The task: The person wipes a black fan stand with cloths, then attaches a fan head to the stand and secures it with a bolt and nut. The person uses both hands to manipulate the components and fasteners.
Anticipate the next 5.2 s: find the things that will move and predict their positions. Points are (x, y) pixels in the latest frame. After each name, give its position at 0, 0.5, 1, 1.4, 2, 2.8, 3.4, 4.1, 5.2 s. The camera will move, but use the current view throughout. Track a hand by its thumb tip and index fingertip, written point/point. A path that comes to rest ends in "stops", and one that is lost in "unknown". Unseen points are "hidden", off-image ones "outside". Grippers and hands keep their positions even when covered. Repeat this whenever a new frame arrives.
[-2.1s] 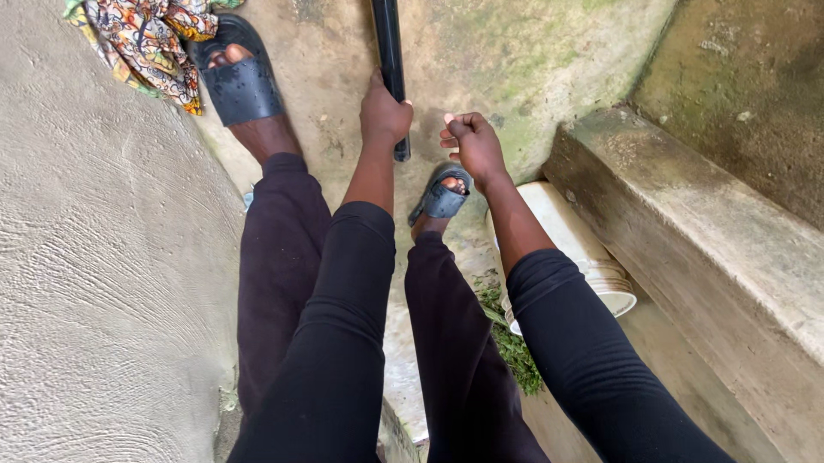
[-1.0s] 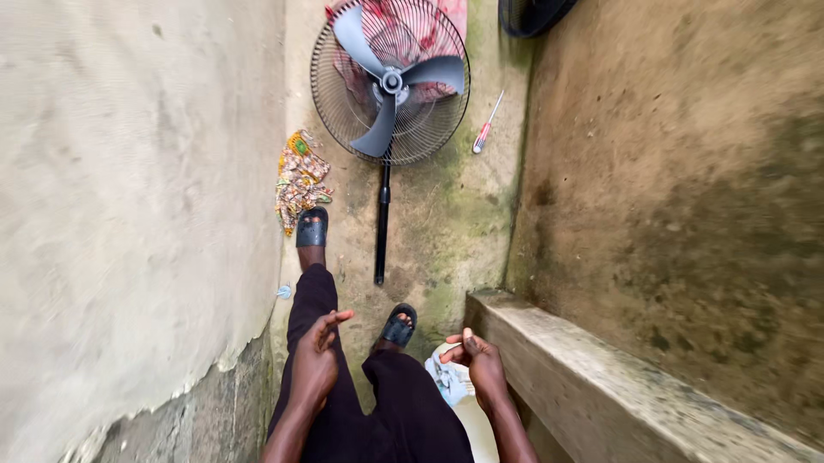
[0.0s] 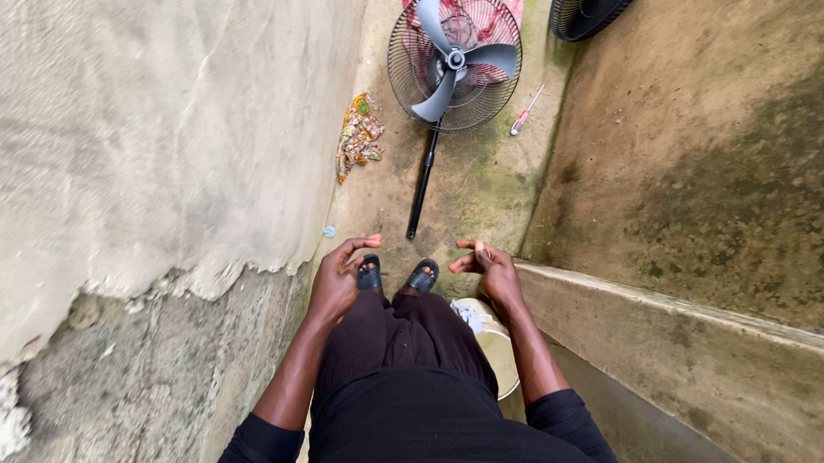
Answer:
left hand: (354, 275)/(378, 247) (325, 325)/(332, 281) (339, 421)/(323, 388) outside outside outside outside/(313, 449) outside outside
right hand: (479, 242)/(460, 245) (438, 241)/(430, 237) (376, 301)/(368, 304) (306, 429)/(301, 420) outside outside (406, 358)/(380, 354) outside outside

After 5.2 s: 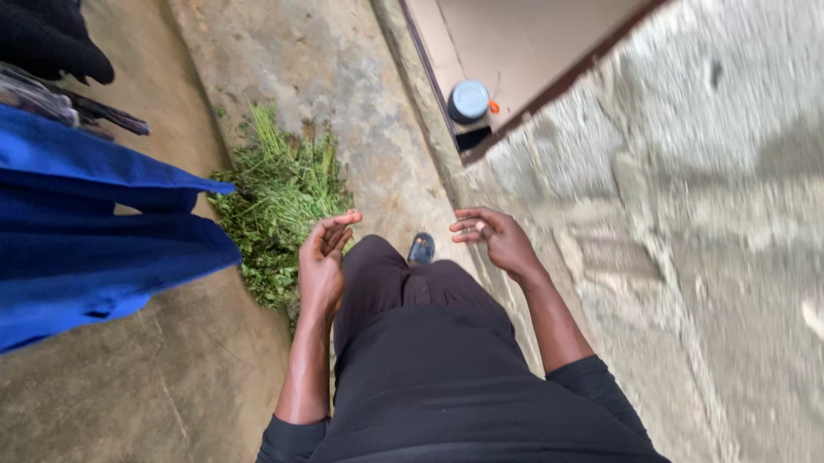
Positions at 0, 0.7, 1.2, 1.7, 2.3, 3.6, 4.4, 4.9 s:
round black ribbed fan base: hidden hidden hidden outside outside outside (249, 6) (267, 115)
left hand: (343, 252)/(351, 220) outside outside outside outside outside outside/(266, 1) (413, 18)/(407, 67)
right hand: (478, 224)/(458, 215) (393, 8)/(386, 9) outside outside outside outside outside outside/(93, 1)

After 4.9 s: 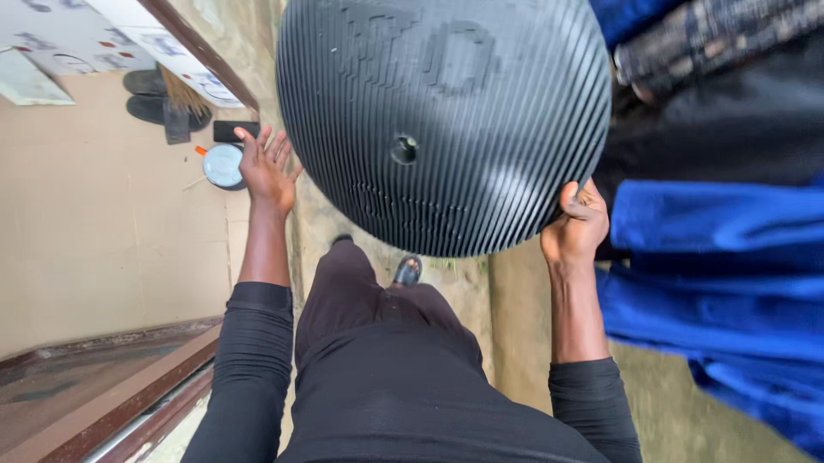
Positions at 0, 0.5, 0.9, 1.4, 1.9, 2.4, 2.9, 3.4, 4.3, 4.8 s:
round black ribbed fan base: (438, 116) (428, 92) (412, 36) outside outside outside outside outside outside outside
left hand: (236, 132)/(268, 123) (276, 40)/(294, 33) outside outside outside outside outside outside outside outside
right hand: (564, 185)/(564, 164) (544, 99)/(532, 92) (535, 5)/(518, 6) outside outside outside outside outside outside outside

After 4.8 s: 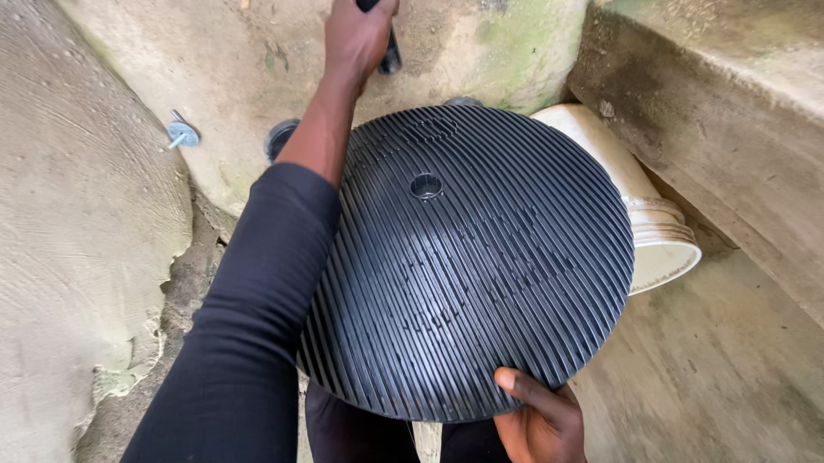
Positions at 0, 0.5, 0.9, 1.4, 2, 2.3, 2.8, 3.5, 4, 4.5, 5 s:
standing fan with black pole: (384, 36) (351, 16) (348, 21) (354, 32) (358, 29) (354, 27) (357, 18) (359, 29) (374, 28) (381, 25) (371, 24)
round black ribbed fan base: (457, 255) (454, 280) (431, 336) (404, 370) outside outside (423, 422) (433, 241) (448, 199) (456, 180) (441, 165)
left hand: (391, 0)/(382, 8) (385, 56)/(389, 59) (389, 75)/(388, 74) (397, 83)/(384, 65) (401, 96)/(382, 78) (397, 90)/(377, 79) (398, 81)/(384, 83) outside outside outside outside
right hand: (511, 377)/(518, 330) (500, 382)/(507, 315) (467, 367)/(468, 312) (453, 356)/(465, 296) (434, 320)/(449, 261) (424, 304)/(434, 241) (406, 311)/(431, 245) (426, 312)/(425, 262) (429, 194)/(422, 171) (429, 175)/(417, 155) (429, 167)/(414, 148)

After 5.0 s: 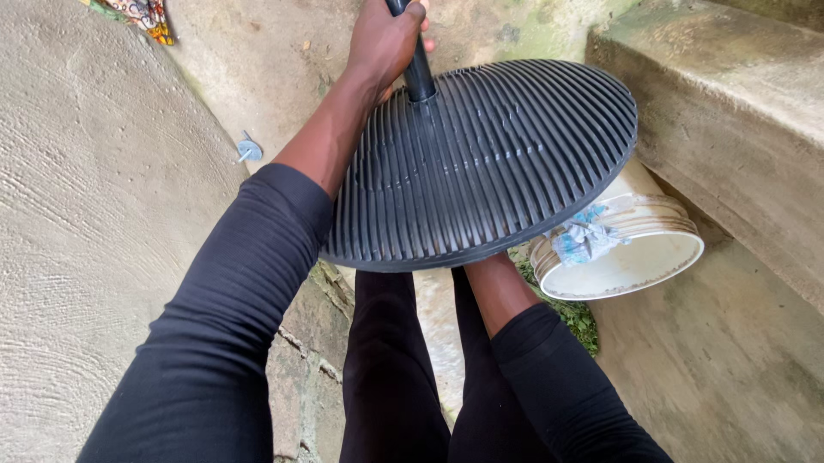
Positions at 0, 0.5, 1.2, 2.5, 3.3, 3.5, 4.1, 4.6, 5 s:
standing fan with black pole: (415, 58) (398, 11) (404, 38) stops
round black ribbed fan base: (470, 161) (471, 162) (418, 213) stops
white plastic bucket with rag on rim: (618, 234) (618, 234) (618, 234) (612, 259) (563, 306) (558, 300) (561, 286) stops
left hand: (418, 4)/(416, 5) (424, 21)/(391, 11) (201, 229)/(206, 215) (355, 355)/(356, 339) (440, 375)/(439, 362) (459, 373)/(459, 359) (463, 372)/(468, 364) (384, 372)/(391, 360) (297, 234)/(287, 227)
right hand: (456, 169)/(443, 154) (464, 159)/(446, 146) (612, 241)/(607, 202) (621, 241)/(596, 219) (597, 299)/(588, 285) (590, 300)/(578, 280) (572, 298)/(570, 273) (470, 314)/(462, 308) (416, 295)/(408, 281)

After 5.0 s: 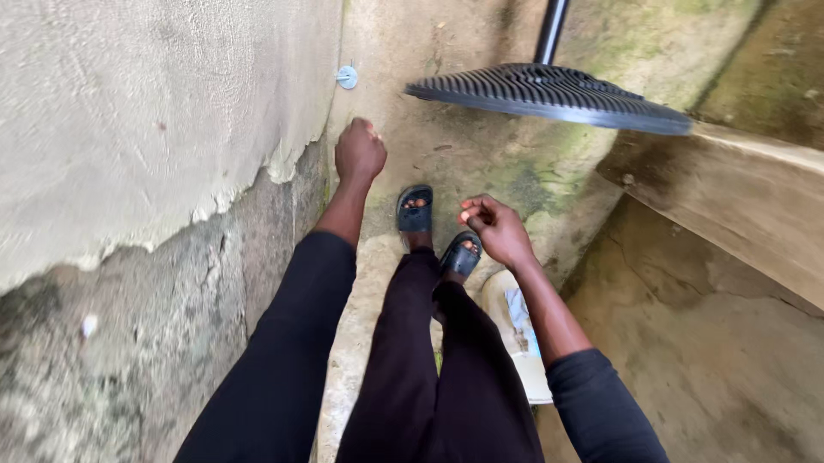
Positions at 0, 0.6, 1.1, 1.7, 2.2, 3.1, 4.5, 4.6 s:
metal bolt with round washer: (346, 77) (371, 107) (391, 132) (512, 213) (524, 155) (533, 108) (535, 98) (536, 97)
left hand: (375, 139)/(369, 130) (356, 65)/(354, 63) (385, 135)/(382, 137) (499, 201)/(502, 197) (519, 136)/(522, 128) (522, 106)/(525, 91) (523, 87)/(530, 85) (524, 89)/(530, 84)
right hand: (471, 217)/(466, 206) (448, 248)/(445, 241) (456, 232)/(457, 222) (503, 225)/(511, 208) (525, 156)/(529, 147) (533, 108)/(541, 102) (529, 105)/(543, 98) (531, 104)/(546, 97)

